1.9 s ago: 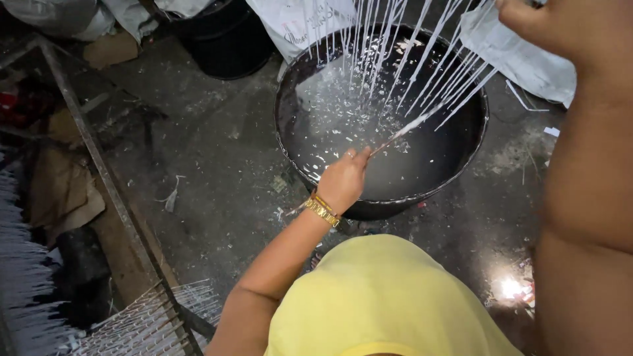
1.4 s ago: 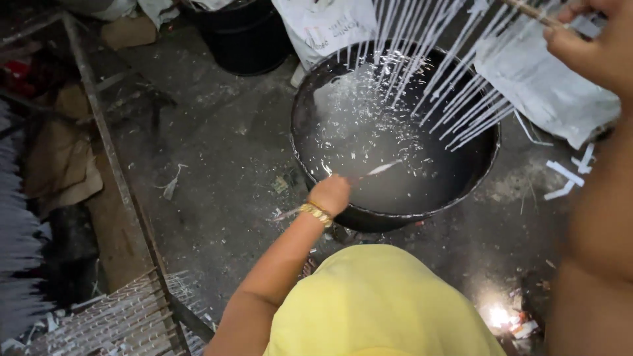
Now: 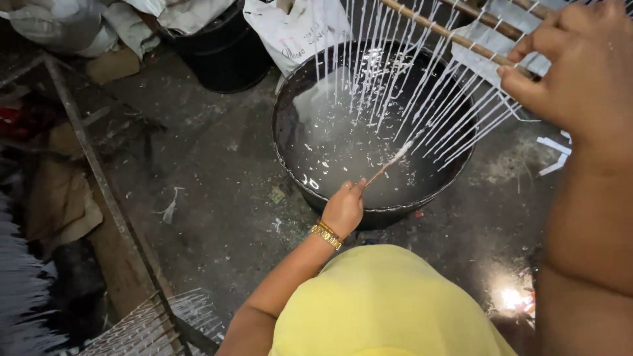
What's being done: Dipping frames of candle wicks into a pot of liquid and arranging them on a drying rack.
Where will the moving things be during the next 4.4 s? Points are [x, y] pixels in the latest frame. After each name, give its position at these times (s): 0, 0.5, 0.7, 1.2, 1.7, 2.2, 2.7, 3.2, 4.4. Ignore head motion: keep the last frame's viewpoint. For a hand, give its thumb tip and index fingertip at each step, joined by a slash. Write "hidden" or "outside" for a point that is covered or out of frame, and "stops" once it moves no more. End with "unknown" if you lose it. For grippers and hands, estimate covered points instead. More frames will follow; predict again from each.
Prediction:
wax-tipped wooden stick: [381, 172] [355, 184] [373, 158] [381, 157] [361, 182] [358, 117] [360, 141] [347, 167] [361, 179]
bunch of rods with wicks: [440, 59] [439, 53] [440, 53] [444, 55] [441, 48] [436, 44] [433, 44] [439, 41] [448, 44]
left hand: [358, 195]/[365, 178] [333, 209]/[339, 198] [345, 193]/[349, 172] [359, 182]/[366, 165] [343, 195]/[348, 197] [331, 151]/[333, 135] [340, 155]/[345, 147] [321, 189]/[327, 176] [340, 198]/[344, 186]
right hand: [508, 68]/[520, 56] [512, 59]/[526, 47] [511, 63]/[526, 53] [513, 68]/[528, 57] [526, 56]/[542, 44] [535, 51]/[549, 36] [533, 55]/[547, 40] [537, 53]/[551, 39] [542, 51]/[557, 33]

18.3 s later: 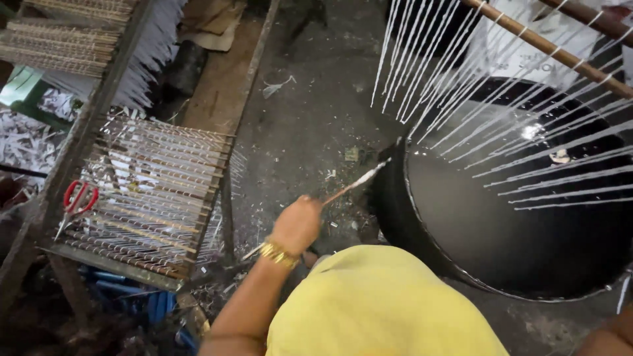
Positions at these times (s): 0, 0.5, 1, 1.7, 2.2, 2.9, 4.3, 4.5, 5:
wax-tipped wooden stick: [334, 196] [265, 154] [197, 217] [104, 200] [96, 187] [105, 189] [178, 110] [204, 83] [285, 80]
bunch of rods with wicks: hidden hidden hidden [142, 30] [149, 84] [161, 105] [181, 111] stops
left hand: [317, 209]/[320, 204] [246, 182]/[250, 173] [185, 245]/[191, 243] [116, 221]/[115, 215] [106, 219]/[105, 212] [110, 220]/[110, 213] [178, 148]/[185, 145] [197, 130]/[207, 124] [256, 127]/[271, 126]

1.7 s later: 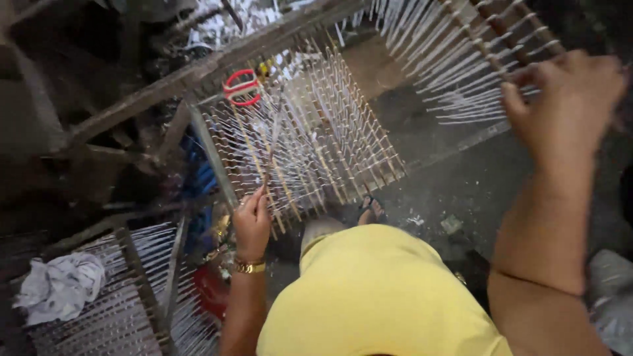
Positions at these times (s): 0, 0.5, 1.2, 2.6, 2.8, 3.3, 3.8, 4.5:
wax-tipped wooden stick: [269, 166] [272, 141] [275, 147] [403, 150] [456, 158] [551, 291] outside outside
bunch of rods with wicks: [470, 54] [395, 66] [379, 84] [386, 103] stops
left hand: [262, 198]/[264, 186] [256, 183]/[259, 172] [257, 185]/[262, 175] [367, 188]/[372, 184] [401, 199]/[414, 200] [463, 287]/[476, 297] outside outside
right hand: [510, 87]/[521, 89] [421, 117]/[431, 115] [402, 139]/[409, 137] [425, 132]/[410, 127] [486, 142]/[474, 136] outside outside outside

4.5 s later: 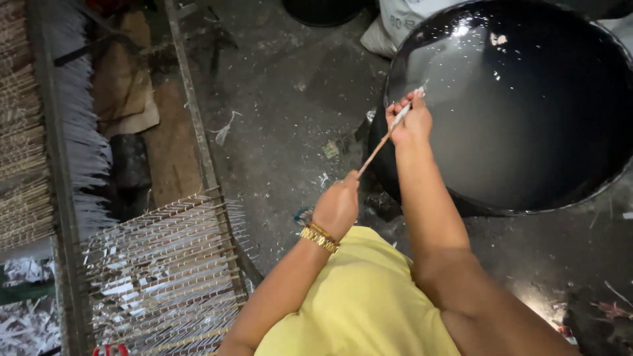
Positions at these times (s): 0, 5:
wax-tipped wooden stick: [381, 144] outside
left hand: [356, 187]/[356, 175] outside
right hand: [420, 94]/[410, 96] outside

